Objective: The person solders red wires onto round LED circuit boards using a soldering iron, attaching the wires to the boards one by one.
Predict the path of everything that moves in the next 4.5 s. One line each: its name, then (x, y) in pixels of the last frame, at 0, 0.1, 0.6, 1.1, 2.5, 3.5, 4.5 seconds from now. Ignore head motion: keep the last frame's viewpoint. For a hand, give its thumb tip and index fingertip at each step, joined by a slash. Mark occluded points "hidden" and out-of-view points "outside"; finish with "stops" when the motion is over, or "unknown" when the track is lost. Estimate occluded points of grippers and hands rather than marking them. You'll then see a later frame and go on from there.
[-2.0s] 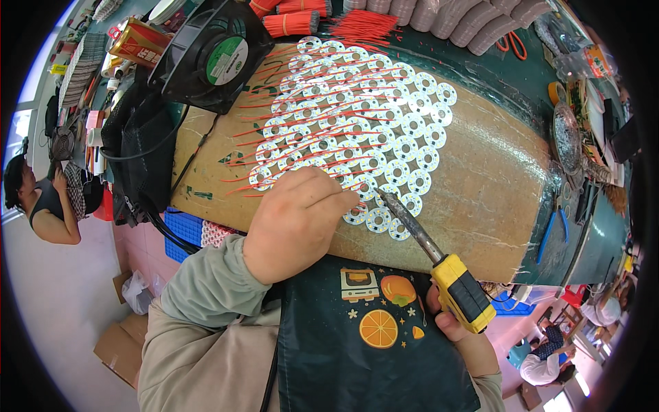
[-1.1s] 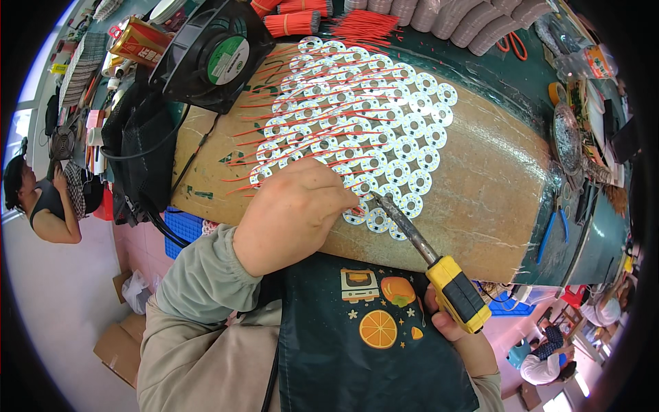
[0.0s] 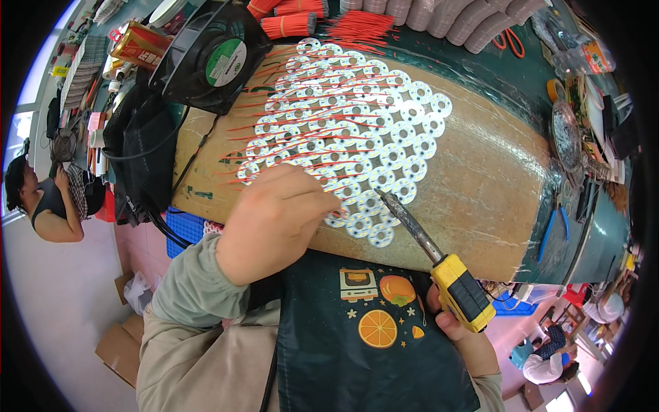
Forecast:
yellow soldering gun: (450, 274) (450, 274) (455, 273) (483, 227) (440, 275) (450, 281) (442, 283)
sheet of round white LED boards: (347, 134) (342, 137) (355, 133) (362, 130) (353, 126) stops
small bunch of red wires: (336, 213) (324, 217) (352, 201) (366, 204) (355, 213) (359, 221) hidden
left hand: (320, 212)/(334, 204) (306, 215)/(321, 205) (337, 199)/(345, 191) (348, 205)/(360, 193) (336, 214)/(351, 204) (331, 226)/(351, 210) unknown
right hand: (428, 320)/(438, 311) (430, 321)/(432, 307) (429, 321)/(428, 298) (464, 292)/(441, 232) (421, 318)/(419, 291) (429, 323)/(435, 313) (423, 326)/(422, 298)

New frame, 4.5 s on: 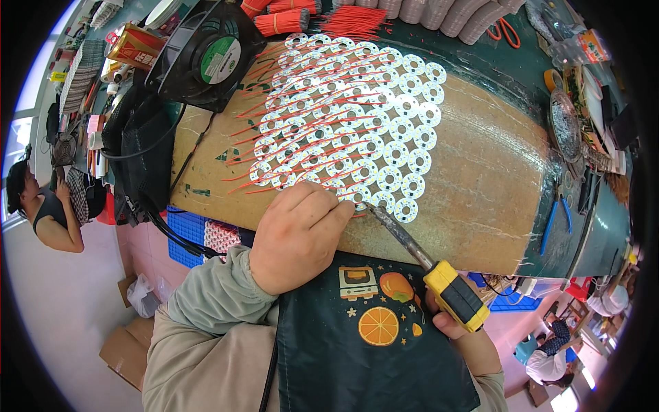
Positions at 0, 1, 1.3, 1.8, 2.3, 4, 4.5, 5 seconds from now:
yellow soldering gun: (443, 278) (452, 277) (461, 269) (440, 245) (457, 257) (449, 282) stops
right hand: (424, 322)/(422, 294) (433, 320)/(428, 300) (422, 315)/(431, 303) (395, 292)/(403, 264) (409, 300)/(420, 289) (427, 318)/(426, 293) stops

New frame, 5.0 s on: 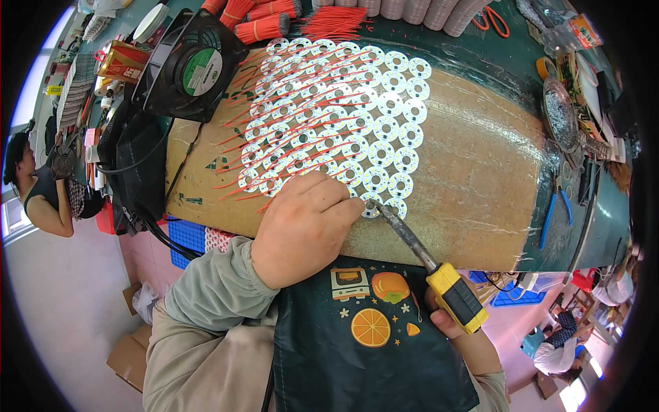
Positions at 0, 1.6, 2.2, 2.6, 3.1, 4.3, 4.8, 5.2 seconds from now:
yellow soldering gun: (444, 280) (513, 209) (511, 212) (508, 212) (507, 208) (503, 203) (500, 203) (493, 204)
bunch of red wires: hidden hidden hidden hidden hidden (359, 133) (341, 175) (330, 196)
left hand: (342, 216)/(359, 206) (319, 26)/(322, 19) (321, 20)/(325, 16) (330, 22)/(327, 18) (332, 14)/(334, 8) (332, 137)/(345, 127) (324, 178)/(332, 168) (315, 197)/(321, 189)
right hand: (424, 318)/(424, 291) (505, 261)/(477, 216) (501, 265)/(475, 216) (498, 267)/(472, 216) (498, 265)/(472, 214) (485, 256)/(471, 208) (480, 254)/(466, 206) (471, 254)/(460, 208)

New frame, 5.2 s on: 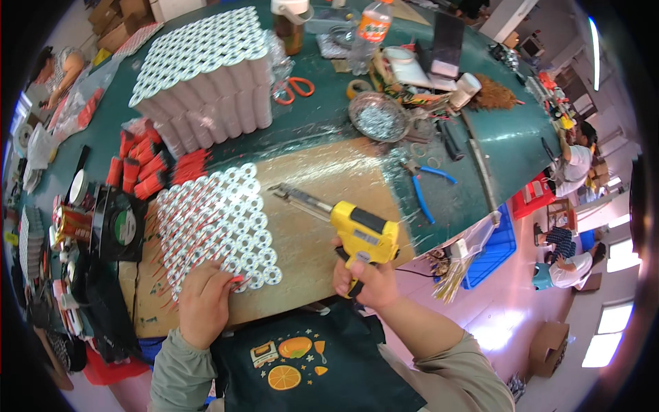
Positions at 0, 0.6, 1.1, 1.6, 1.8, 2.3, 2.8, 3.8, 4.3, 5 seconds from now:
yellow soldering gun: (352, 222) (355, 241) (369, 309) (365, 312) (367, 310) (361, 315) (366, 314) (380, 311) (377, 313) (375, 313)
bunch of red wires: (237, 279) (245, 292) (264, 304) (264, 306) (264, 303) (264, 307) (264, 306) (274, 303) stops
left hand: (228, 284)/(228, 277) (233, 302)/(235, 290) (251, 317)/(254, 302) (252, 320)/(255, 303) (249, 316)/(254, 302) (248, 320)/(254, 303) (249, 320)/(254, 304) (257, 317)/(260, 299) (262, 315)/(265, 296) (262, 315)/(264, 297)
right hand: (351, 266)/(334, 241) (351, 295)/(337, 250) (366, 348)/(351, 326) (366, 351)/(351, 329) (366, 345)/(353, 328) (361, 349)/(349, 332) (367, 349)/(357, 331) (373, 345)/(369, 326) stops

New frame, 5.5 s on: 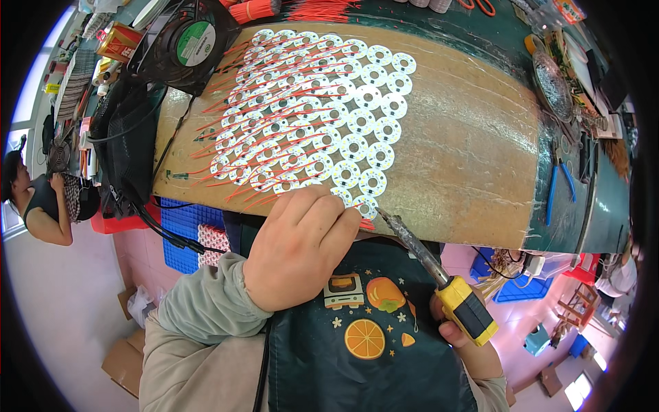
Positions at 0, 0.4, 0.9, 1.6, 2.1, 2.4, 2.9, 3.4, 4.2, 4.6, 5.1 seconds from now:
yellow soldering gun: (456, 294) (454, 295) (451, 294) (456, 294) (456, 293) (456, 291) (458, 277) (452, 273) (448, 271) (454, 272) (457, 276)
bunch of red wires: (366, 225) (368, 230) (368, 229) (367, 229) (364, 235) (363, 237) (359, 207) (364, 194) (366, 196) (365, 197) (369, 203)
left hand: (334, 235)/(352, 213) (337, 237)/(356, 218) (335, 237)/(356, 218) (337, 237)/(356, 219) (332, 238)/(354, 219) (332, 237)/(354, 222) (332, 208)/(349, 197) (337, 199)/(356, 186) (336, 203)/(354, 186) (335, 206)/(353, 187) (335, 212)/(356, 193)
right hand: (430, 331)/(432, 299) (428, 330)/(430, 300) (427, 331)/(433, 306) (430, 330)/(431, 298) (429, 330)/(432, 299) (432, 327)/(434, 297) (431, 313)/(441, 308) (426, 311)/(433, 301) (419, 309)/(426, 291) (426, 310)/(435, 303) (428, 312)/(439, 306)

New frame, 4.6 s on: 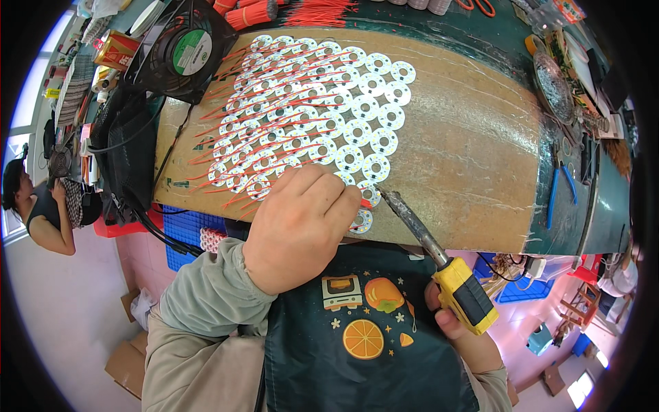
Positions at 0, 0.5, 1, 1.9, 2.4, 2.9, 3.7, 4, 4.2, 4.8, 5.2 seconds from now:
yellow soldering gun: (454, 276) (457, 280) (454, 283) (456, 285) (454, 282) (441, 277) (437, 274) (445, 275) (443, 275) (442, 272) (452, 273)
bunch of red wires: (364, 204) (368, 210) (367, 215) (367, 216) (344, 209) stops
left hand: (334, 213)/(352, 194) (335, 219)/(355, 200) (336, 222)/(356, 205) (338, 221)/(358, 204) (322, 208)/(342, 197) (317, 209)/(333, 197) stops
right hand: (425, 314)/(435, 308) (428, 317)/(439, 310) (428, 318)/(432, 303) (427, 324)/(436, 310) (426, 321)/(430, 304) (423, 322)/(414, 287) (414, 318)/(413, 290) (419, 320)/(417, 289) (416, 320)/(416, 288) (417, 319)/(416, 293) (422, 317)/(433, 313)

